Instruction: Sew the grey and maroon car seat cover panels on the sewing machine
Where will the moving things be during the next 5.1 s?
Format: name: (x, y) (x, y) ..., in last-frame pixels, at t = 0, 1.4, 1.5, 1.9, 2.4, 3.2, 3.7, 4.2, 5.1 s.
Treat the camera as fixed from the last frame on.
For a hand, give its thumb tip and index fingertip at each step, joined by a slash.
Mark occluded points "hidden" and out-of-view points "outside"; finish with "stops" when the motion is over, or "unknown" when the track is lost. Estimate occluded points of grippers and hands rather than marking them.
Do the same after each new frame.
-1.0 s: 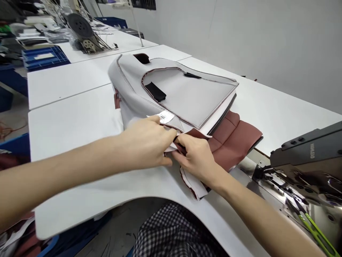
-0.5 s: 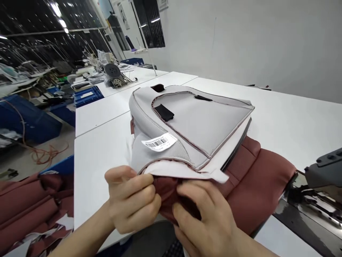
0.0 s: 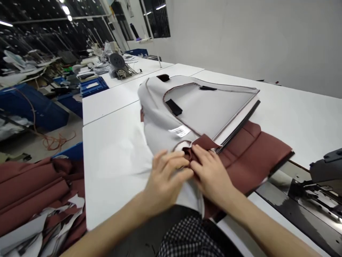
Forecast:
grey and maroon car seat cover: (206, 132) (210, 116) stops
smartphone: hidden (155, 247) (155, 247) (155, 247) (159, 239) stops
left hand: (180, 184)/(188, 188) outside outside outside (160, 234)/(144, 230) (154, 234)/(151, 228) outside outside outside
right hand: (198, 170)/(193, 168) outside/(179, 232) outside/(201, 228) (232, 243)/(228, 215) (237, 241)/(231, 215) (238, 243)/(232, 216) (238, 243)/(232, 216) (235, 244)/(231, 215) (234, 245)/(229, 217)

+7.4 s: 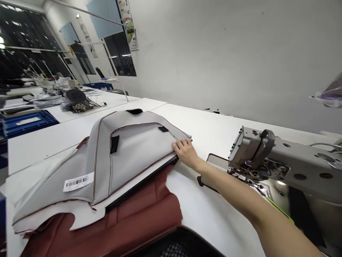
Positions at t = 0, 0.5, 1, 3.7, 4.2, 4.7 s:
grey and maroon car seat cover: (107, 182) (70, 143) (157, 164) (243, 173) (243, 173) (184, 155)
curved maroon fabric piece with white backing: hidden hidden hidden hidden (210, 192) (196, 168)
right hand: (179, 149)/(173, 144) (137, 161)/(133, 166) (211, 178)/(203, 173) unknown

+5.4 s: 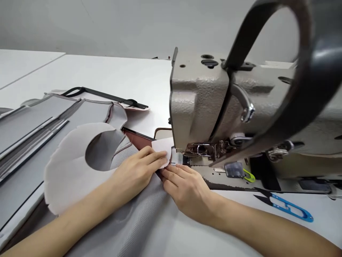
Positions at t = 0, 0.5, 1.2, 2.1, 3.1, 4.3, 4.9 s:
grey and maroon car seat cover: (69, 171) (83, 164) (49, 178) (19, 226) (25, 221) (59, 218) (66, 170)
curved maroon fabric piece with white backing: (72, 164) (74, 162) (74, 166) (105, 173) (106, 170) (116, 175) (119, 152)
left hand: (159, 163)/(168, 161) (152, 164)/(162, 169) (152, 163)/(166, 166) (172, 169)/(185, 174) (173, 167)/(185, 171) (181, 164)/(186, 166) (177, 162)/(184, 164)
right hand: (167, 185)/(163, 185) (170, 185)/(165, 187) (169, 183)/(163, 184) (195, 185)/(188, 191) (194, 184)/(186, 187) (195, 182)/(194, 184) (194, 180)/(189, 182)

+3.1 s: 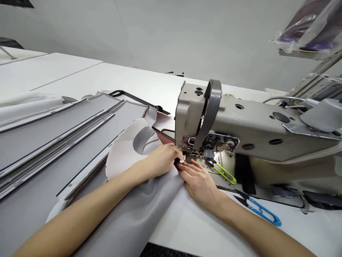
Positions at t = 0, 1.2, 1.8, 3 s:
grey and maroon car seat cover: (80, 164) (95, 166) (103, 140) (104, 138)
curved maroon fabric piece with white backing: (123, 150) (132, 155) (136, 139) (144, 145)
left hand: (170, 159)/(180, 165) (177, 158)/(181, 161) (174, 155)/(179, 159) (178, 162)/(179, 167)
right hand: (185, 176)/(178, 177) (186, 174)/(185, 177) (185, 172)/(181, 174) (190, 170)/(190, 175)

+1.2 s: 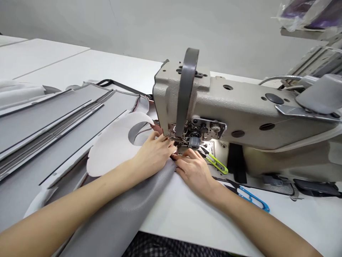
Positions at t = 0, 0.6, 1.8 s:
grey and maroon car seat cover: (72, 157) (81, 129) (81, 126)
curved maroon fabric piece with white backing: (113, 145) (119, 128) (128, 135)

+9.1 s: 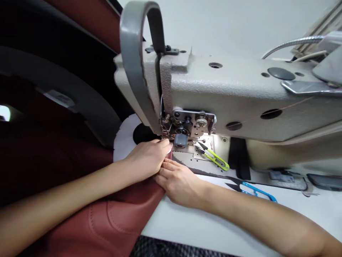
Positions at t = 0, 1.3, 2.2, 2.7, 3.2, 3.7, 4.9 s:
grey and maroon car seat cover: (64, 143) (68, 144) (66, 148) (67, 149) (72, 149) (75, 151) (77, 157)
curved maroon fabric piece with white backing: (128, 137) (139, 141) (152, 138) (153, 139) (151, 135) hidden hidden
left hand: (166, 154)/(167, 156) (160, 157)/(165, 157) (165, 155)/(169, 159) (162, 158)/(169, 158) (158, 154)/(168, 153) (161, 148)/(166, 150) (167, 150)/(165, 151)
right hand: (159, 186)/(157, 183) (162, 186)/(162, 186) (163, 178)/(160, 165) (155, 202)/(150, 186) (160, 195)/(152, 182) (166, 186)/(158, 179) (170, 185)/(165, 176)

